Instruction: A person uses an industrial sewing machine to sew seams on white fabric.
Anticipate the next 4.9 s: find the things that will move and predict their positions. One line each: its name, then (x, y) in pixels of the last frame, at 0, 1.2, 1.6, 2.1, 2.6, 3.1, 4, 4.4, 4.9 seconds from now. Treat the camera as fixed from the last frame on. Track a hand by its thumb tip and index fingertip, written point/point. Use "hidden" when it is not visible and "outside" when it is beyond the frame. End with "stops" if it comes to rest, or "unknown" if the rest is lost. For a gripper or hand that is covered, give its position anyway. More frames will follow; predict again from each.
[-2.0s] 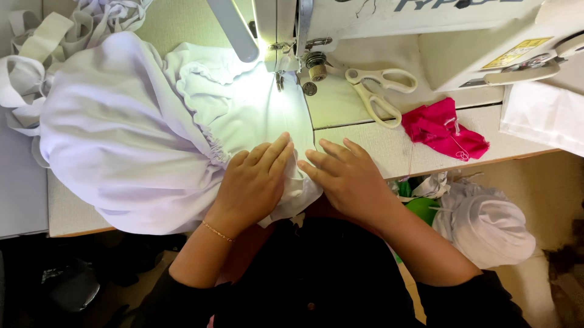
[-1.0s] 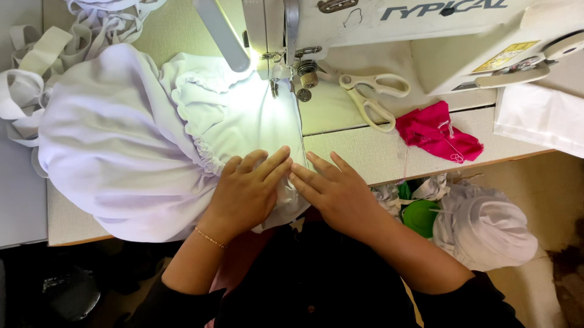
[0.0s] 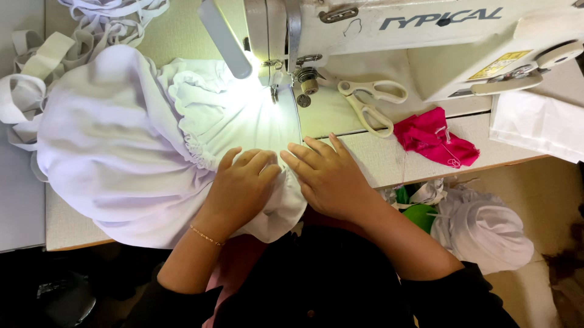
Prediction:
white garment with gathered waistband: (170, 148) (168, 143) (171, 145) (169, 145) (153, 145) (164, 143) (168, 153) (166, 151) (171, 152)
white elastic band: hidden hidden hidden (266, 152) (314, 133) (246, 137) hidden hidden hidden
left hand: (268, 177)/(278, 170) (275, 149)/(281, 126) (258, 149)/(253, 149) (236, 170)/(232, 162) (140, 167)/(118, 170) (217, 177)/(194, 186) (280, 190)/(265, 153) (252, 181)/(243, 175) (305, 188)/(301, 193)
right hand: (303, 178)/(283, 155) (301, 160)/(282, 133) (303, 153)/(286, 128) (293, 164)/(292, 152) (369, 124)/(369, 140) (256, 165)/(267, 149) (287, 181)/(302, 171) (294, 169)/(301, 163) (322, 177)/(328, 199)

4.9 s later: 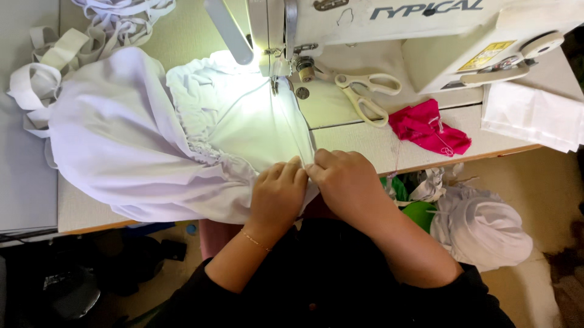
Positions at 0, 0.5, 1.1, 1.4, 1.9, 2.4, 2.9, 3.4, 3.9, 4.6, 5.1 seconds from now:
left hand: (304, 176)/(301, 180) (310, 190)/(304, 201) (279, 173)/(288, 154) (285, 176)/(279, 154) (278, 187)/(277, 175) (296, 187)/(290, 196) (305, 204)/(301, 206) (289, 178)/(288, 154) (284, 182)/(276, 168) (277, 185)/(287, 170) (277, 184)/(290, 158)
right hand: (320, 163)/(326, 183) (305, 173)/(300, 179) (299, 198)/(292, 193) (307, 178)/(297, 171) (298, 175)/(292, 172) (293, 181)/(299, 180) (287, 178)/(286, 178) (313, 185)/(298, 181) (305, 172)/(290, 165) (309, 182)/(287, 170) (311, 192)/(288, 173)

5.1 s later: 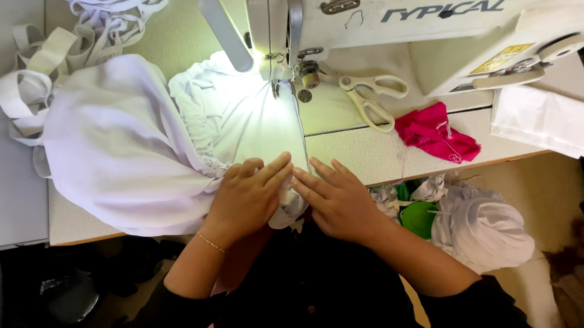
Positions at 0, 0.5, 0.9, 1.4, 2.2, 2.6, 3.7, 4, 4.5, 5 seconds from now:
white garment with gathered waistband: (173, 146) (173, 146) (169, 139) (168, 136) (161, 137) (159, 143) (148, 143) (159, 147) (177, 147) (176, 149)
white elastic band: hidden hidden hidden hidden hidden hidden (320, 117) (276, 148) hidden hidden
left hand: (277, 191)/(290, 165) (275, 179)/(291, 151) (270, 153)/(284, 124) (266, 134)/(277, 111) (222, 174)/(212, 161) (207, 183)/(181, 165) (143, 182)/(117, 185) (234, 212)/(214, 208) (197, 217)/(176, 149) (210, 226)/(233, 163)
right hand: (313, 201)/(288, 181) (303, 190)/(287, 164) (299, 160)/(284, 140) (297, 147)/(281, 121) (264, 149)/(255, 134) (263, 159)/(255, 136) (356, 104)/(353, 118) (288, 135)/(294, 134) (290, 211)/(290, 206) (283, 243)/(284, 220)

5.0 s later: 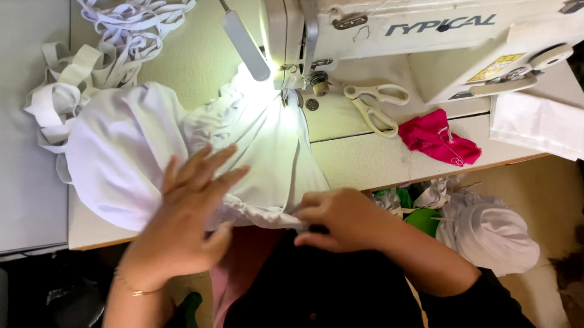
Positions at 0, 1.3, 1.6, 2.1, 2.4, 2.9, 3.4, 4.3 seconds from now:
left hand: (227, 228)/(249, 166) (322, 208)/(319, 213) (293, 181)/(297, 165) (282, 182)/(291, 172) (285, 182)/(292, 170) (279, 186)/(280, 187) (276, 187)/(293, 168) (280, 180)/(300, 159)
right hand: (296, 243)/(296, 223) (309, 175)/(320, 182) (305, 192)/(307, 195) (301, 202)/(294, 173) (299, 220)/(290, 193) (300, 214)/(288, 188) (304, 224)/(299, 194) (302, 211)/(299, 179)

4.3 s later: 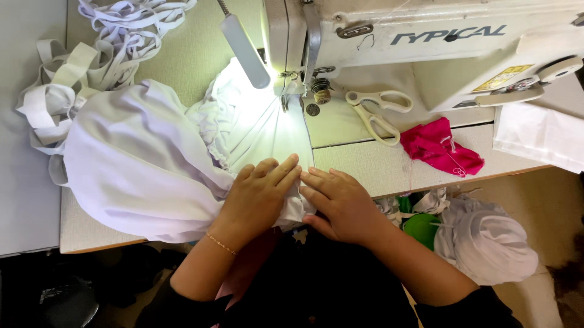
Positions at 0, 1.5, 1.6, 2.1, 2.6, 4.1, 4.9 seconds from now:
white garment with gathered waistband: (182, 159) (180, 149) (180, 146) (175, 136) (184, 156) (188, 176) (216, 191)
left hand: (279, 188)/(300, 167) (271, 169)/(289, 156) (273, 163)/(289, 149) (273, 137)/(281, 126) (270, 213)/(253, 215) (233, 280)/(228, 290) (296, 278)/(288, 302)
right hand: (300, 221)/(298, 188) (298, 199)/(294, 168) (298, 191)/(295, 162) (295, 157)/(293, 132) (307, 165)/(307, 158) (278, 216)/(282, 205) (306, 205)/(301, 208)

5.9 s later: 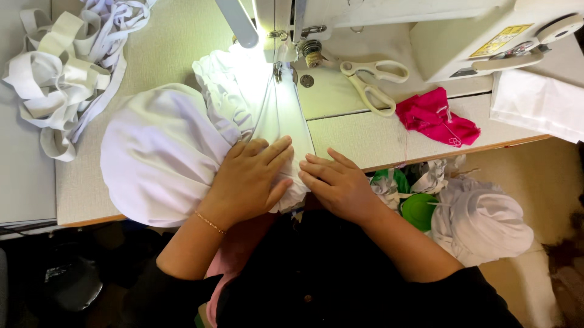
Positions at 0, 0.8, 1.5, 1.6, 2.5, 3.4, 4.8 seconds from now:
white garment with gathered waistband: (205, 146) (207, 141) (197, 131) (193, 127) (204, 133) (199, 129) (186, 107)
left hand: (290, 181)/(293, 151) (292, 167)/(298, 139) (285, 143)/(290, 115) (283, 137)/(289, 109) (306, 196)/(293, 181) (292, 159)/(289, 141) (281, 114)/(281, 97)
right hand: (306, 183)/(297, 175) (311, 164)/(304, 158) (301, 148)/(295, 140) (301, 143)/(295, 136) (301, 151)/(294, 146) (305, 149)/(296, 141) (301, 114)/(289, 105)

